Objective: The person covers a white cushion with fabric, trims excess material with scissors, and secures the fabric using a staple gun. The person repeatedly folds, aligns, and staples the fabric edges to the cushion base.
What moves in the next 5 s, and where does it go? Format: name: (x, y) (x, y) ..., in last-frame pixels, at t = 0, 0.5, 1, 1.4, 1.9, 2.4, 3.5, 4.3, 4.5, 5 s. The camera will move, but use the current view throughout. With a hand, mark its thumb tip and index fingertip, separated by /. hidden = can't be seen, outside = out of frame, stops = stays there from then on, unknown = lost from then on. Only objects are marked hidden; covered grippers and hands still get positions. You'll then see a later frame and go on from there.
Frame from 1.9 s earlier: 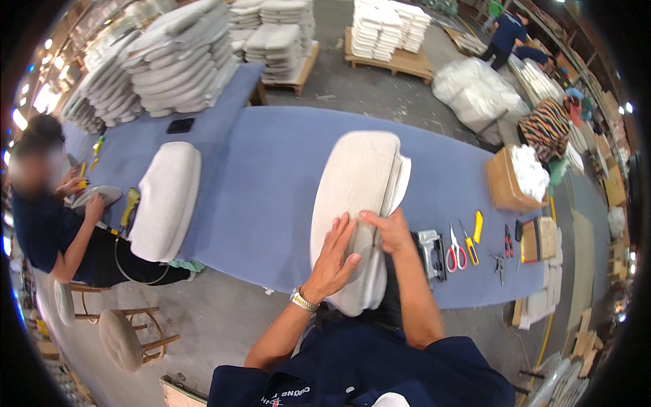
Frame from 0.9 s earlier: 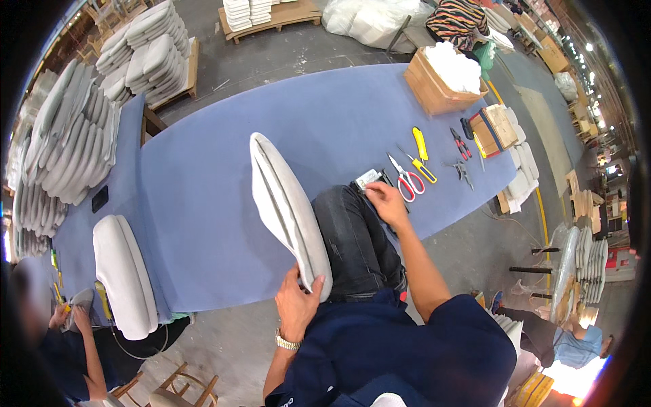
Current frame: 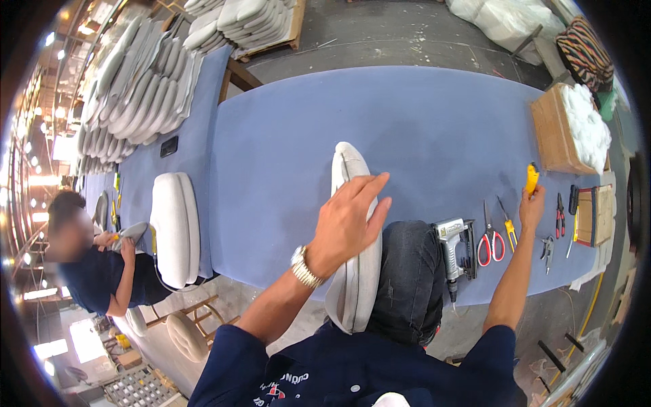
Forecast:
light grey fabric-covered cushion: (356, 249) (349, 242) (351, 242) (353, 243) (356, 244) (354, 243) (349, 242) (357, 241) (355, 239) (358, 234)
yellow utility knife: (532, 179) (432, 190) (369, 190) (352, 194) (354, 203) (360, 210) (375, 311) (360, 320) (358, 339) (361, 348)
strip of excess fabric: hidden hidden hidden hidden hidden hidden (369, 204) (370, 207) (366, 206) (379, 250)
left hand: (376, 199)/(382, 172) (348, 168)/(338, 159) (344, 164)/(341, 170) (346, 163)/(342, 168) (343, 162)/(340, 168) (338, 169)/(336, 174) (370, 147)/(366, 151) (371, 228)/(366, 230) (367, 223)/(365, 227) (349, 312)/(351, 303)
right hand: (526, 187)/(534, 185) (426, 178)/(428, 155) (364, 182)/(370, 163) (355, 186)/(356, 168) (356, 190)/(358, 176) (359, 200)/(363, 184) (376, 289)/(381, 277) (371, 289)/(374, 276) (367, 308)/(371, 301) (365, 325)/(369, 316)

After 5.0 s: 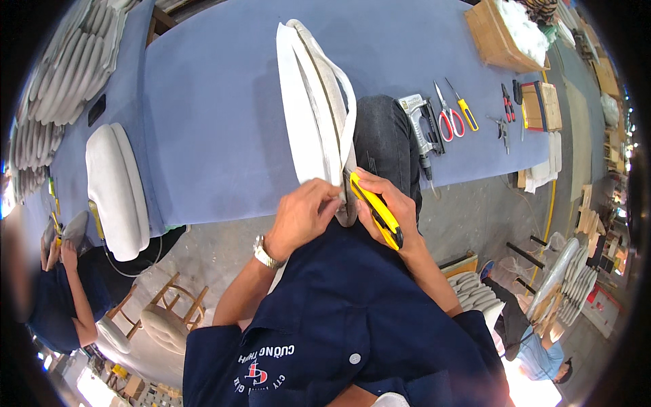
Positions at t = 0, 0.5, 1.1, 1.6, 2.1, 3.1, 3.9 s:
yellow utility knife: (375, 210) (374, 211) (383, 234) (382, 239) (383, 234) (461, 110) (458, 114)
strip of excess fabric: (350, 117) (347, 134) (346, 133) (342, 138) (350, 132) (303, 129) hidden
left hand: (334, 199)/(334, 186) (351, 155)/(329, 161) (348, 145)/(330, 163) (337, 149)/(332, 167) (346, 148)/(343, 170) (273, 159)/(284, 159) (270, 262)/(277, 257)
right hand: (360, 201)/(363, 184) (357, 201)/(362, 185) (365, 227)/(369, 209) (365, 231)/(369, 212) (365, 226)/(370, 206) (457, 119)/(472, 111) (283, 254)/(280, 252)

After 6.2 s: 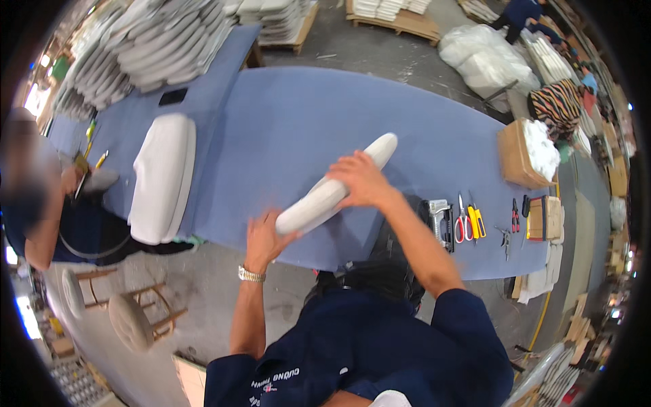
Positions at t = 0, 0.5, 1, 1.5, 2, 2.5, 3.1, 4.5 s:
light grey fabric-covered cushion: (334, 188) (323, 196) (336, 183) (352, 186) (332, 212) (334, 215) (335, 201) (346, 207)
yellow-handled screwdriver: (480, 220) (480, 220) (480, 220) (474, 217) (472, 169) (452, 123) (471, 143) (492, 211)
left hand: (295, 235)/(279, 211) (293, 240)/(276, 217) (318, 224)/(308, 188) (374, 193)/(368, 154) (408, 196)/(390, 166) (405, 202)/(395, 179) (398, 192)/(390, 166) (298, 247)/(285, 214)
right hand: (336, 203)/(329, 176) (358, 146)/(358, 148) (391, 157)/(390, 151) (474, 225)/(478, 220) (470, 171)/(468, 167) (438, 131)/(435, 130) (459, 146)/(456, 143) (433, 169)/(435, 161)

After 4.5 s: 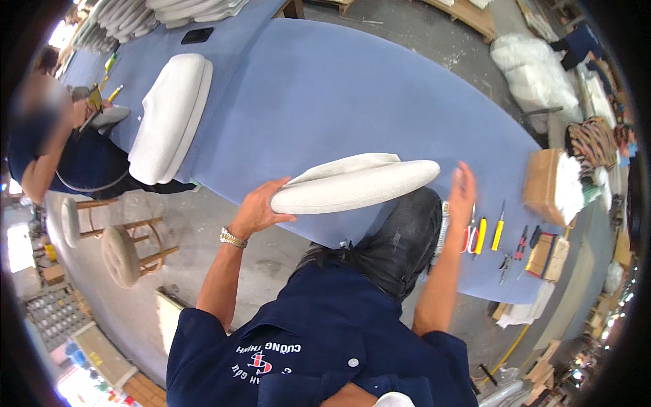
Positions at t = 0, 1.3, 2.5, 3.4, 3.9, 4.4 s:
light grey fabric-covered cushion: (354, 185) (408, 154) (339, 173) (335, 136) (337, 140) (331, 140)
left hand: (293, 217)/(287, 179) (407, 162)/(418, 140) (279, 180)/(278, 177) (263, 155)/(279, 155) (256, 161)/(269, 163) (255, 157)/(266, 162)
right hand: (456, 172)/(460, 164) (442, 168)/(437, 142) (367, 193)/(359, 204) (322, 128)/(315, 119) (408, 114)/(420, 99) (405, 102)/(409, 106)

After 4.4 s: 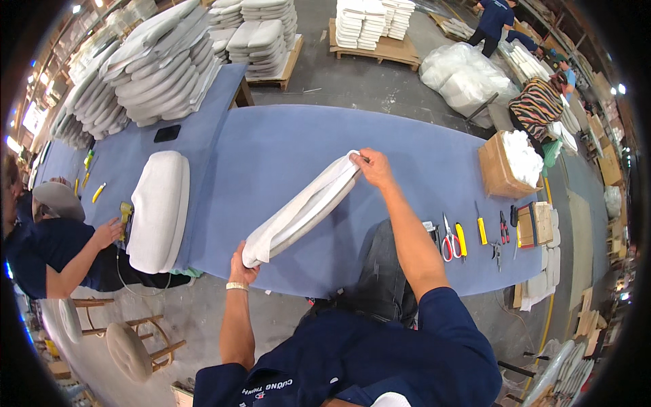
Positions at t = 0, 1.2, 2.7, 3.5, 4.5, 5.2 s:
light grey fabric-covered cushion: (302, 209) (308, 223) (307, 226) (322, 227) (335, 246) (354, 238)
left hand: (241, 240)/(252, 242) (249, 252)/(261, 255) (290, 245)/(289, 235) (258, 317)/(256, 312) (299, 247)/(299, 243) (340, 296)/(324, 264)
right hand: (352, 157)/(357, 159) (360, 164)/(370, 171) (355, 176)/(362, 177) (376, 165)/(372, 161) (364, 254)/(362, 252) (365, 241)/(363, 241)

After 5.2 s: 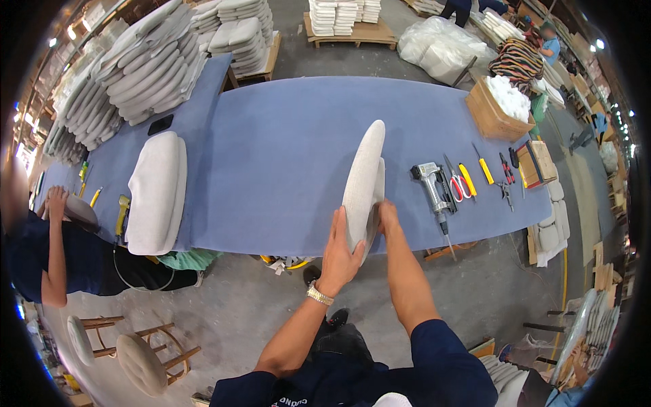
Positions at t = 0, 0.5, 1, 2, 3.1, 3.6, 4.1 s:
light grey fabric-covered cushion: (364, 188) (376, 204) (363, 212) (320, 193) (324, 164) (331, 157) (343, 153)
left hand: (361, 242)/(338, 207) (386, 208)/(363, 174) (393, 143)/(382, 129) (260, 236)/(244, 217) (312, 229)/(299, 193) (312, 224)/(307, 193) (330, 216)/(313, 184)
right hand: (376, 198)/(373, 200) (382, 186)/(373, 197) (374, 181)/(372, 198) (370, 148)/(361, 147) (339, 159)/(353, 157) (346, 163)/(355, 157) (322, 168)/(337, 148)

